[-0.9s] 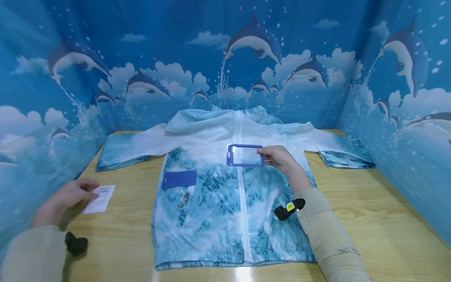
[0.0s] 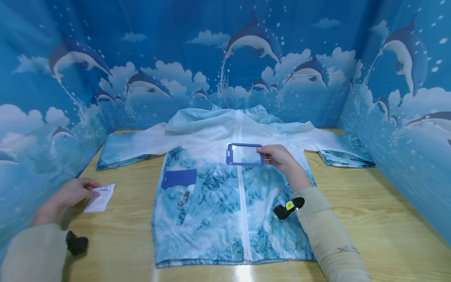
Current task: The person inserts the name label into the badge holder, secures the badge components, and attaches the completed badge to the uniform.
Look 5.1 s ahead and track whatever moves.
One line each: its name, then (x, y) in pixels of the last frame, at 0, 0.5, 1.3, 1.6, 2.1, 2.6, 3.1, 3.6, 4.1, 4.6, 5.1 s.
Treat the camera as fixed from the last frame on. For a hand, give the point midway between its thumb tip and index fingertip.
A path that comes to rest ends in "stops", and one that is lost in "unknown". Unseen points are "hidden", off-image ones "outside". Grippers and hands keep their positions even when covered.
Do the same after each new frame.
white printed name card: (100, 198) (102, 196) (110, 190) (116, 186) (126, 177) (138, 174) (155, 173) (166, 172) (174, 167) (186, 166) (199, 160)
left hand: (97, 191) (96, 187) (98, 182) (103, 178) (114, 167) (129, 162) (146, 160) (158, 159) (165, 155) (176, 154) (187, 151)

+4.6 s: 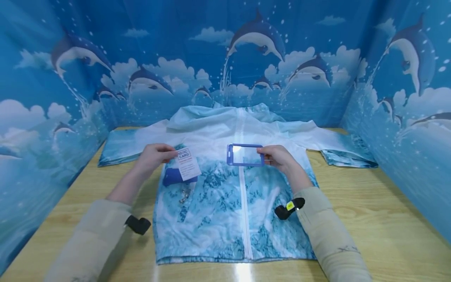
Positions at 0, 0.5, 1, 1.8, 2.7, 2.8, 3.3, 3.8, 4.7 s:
white printed name card: (187, 164) (201, 158) (209, 156) (221, 149) (227, 148) stops
left hand: (178, 152) (189, 149) (196, 149) (208, 146) (212, 146) (213, 146) (214, 148) (213, 149) (213, 153)

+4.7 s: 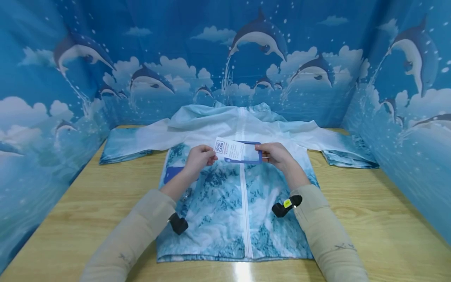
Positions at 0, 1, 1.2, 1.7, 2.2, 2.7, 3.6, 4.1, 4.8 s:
white printed name card: (230, 150) (238, 151) (239, 151) (241, 152) (242, 152) (243, 152) (245, 153) (244, 151) (250, 150)
left hand: (214, 152) (224, 157) (225, 158) (227, 159) (229, 159) (228, 159) (228, 161) (228, 160) (217, 157)

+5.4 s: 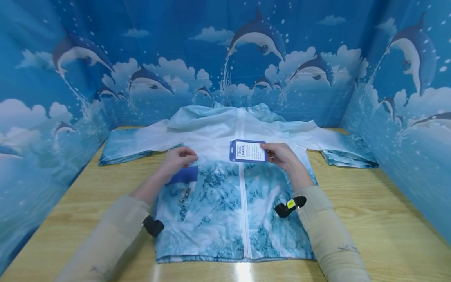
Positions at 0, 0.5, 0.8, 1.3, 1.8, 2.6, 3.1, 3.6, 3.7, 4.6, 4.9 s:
solid blue badge back cover: (183, 175) (183, 175) (183, 175) (183, 175) (181, 175) (180, 173) (179, 172) (177, 168) (178, 168) (188, 161) (194, 158)
left hand: (196, 157) (184, 160) (176, 160) (171, 167) (170, 174) (168, 171) (166, 164) (165, 156) (166, 155) (175, 150) (181, 147)

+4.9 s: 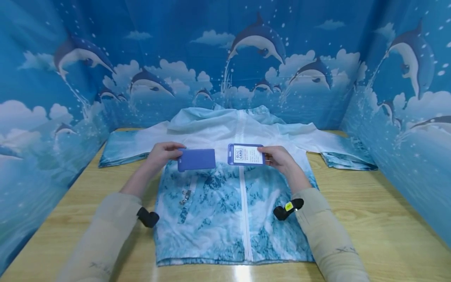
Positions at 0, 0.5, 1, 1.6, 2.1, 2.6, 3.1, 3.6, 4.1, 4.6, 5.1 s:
solid blue badge back cover: (197, 160) (210, 157) (215, 156) (215, 156) (213, 156) (214, 156) (215, 157) (216, 157) (217, 157) stops
left hand: (182, 149) (196, 146) (201, 146) (201, 145) (199, 146) (200, 146) (202, 147) (203, 147) (205, 147) stops

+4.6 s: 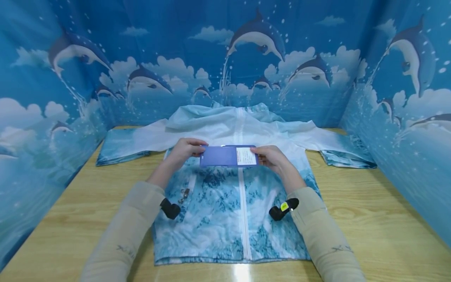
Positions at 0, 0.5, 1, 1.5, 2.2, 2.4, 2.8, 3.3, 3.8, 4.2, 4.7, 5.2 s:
solid blue badge back cover: (218, 156) (220, 156) (221, 156) (221, 156) (223, 156) (223, 156) (221, 157) (221, 156) (223, 156) (225, 156) stops
left hand: (205, 146) (207, 147) (207, 147) (208, 147) (210, 147) (210, 147) (209, 147) (209, 147) (210, 146) (212, 148) stops

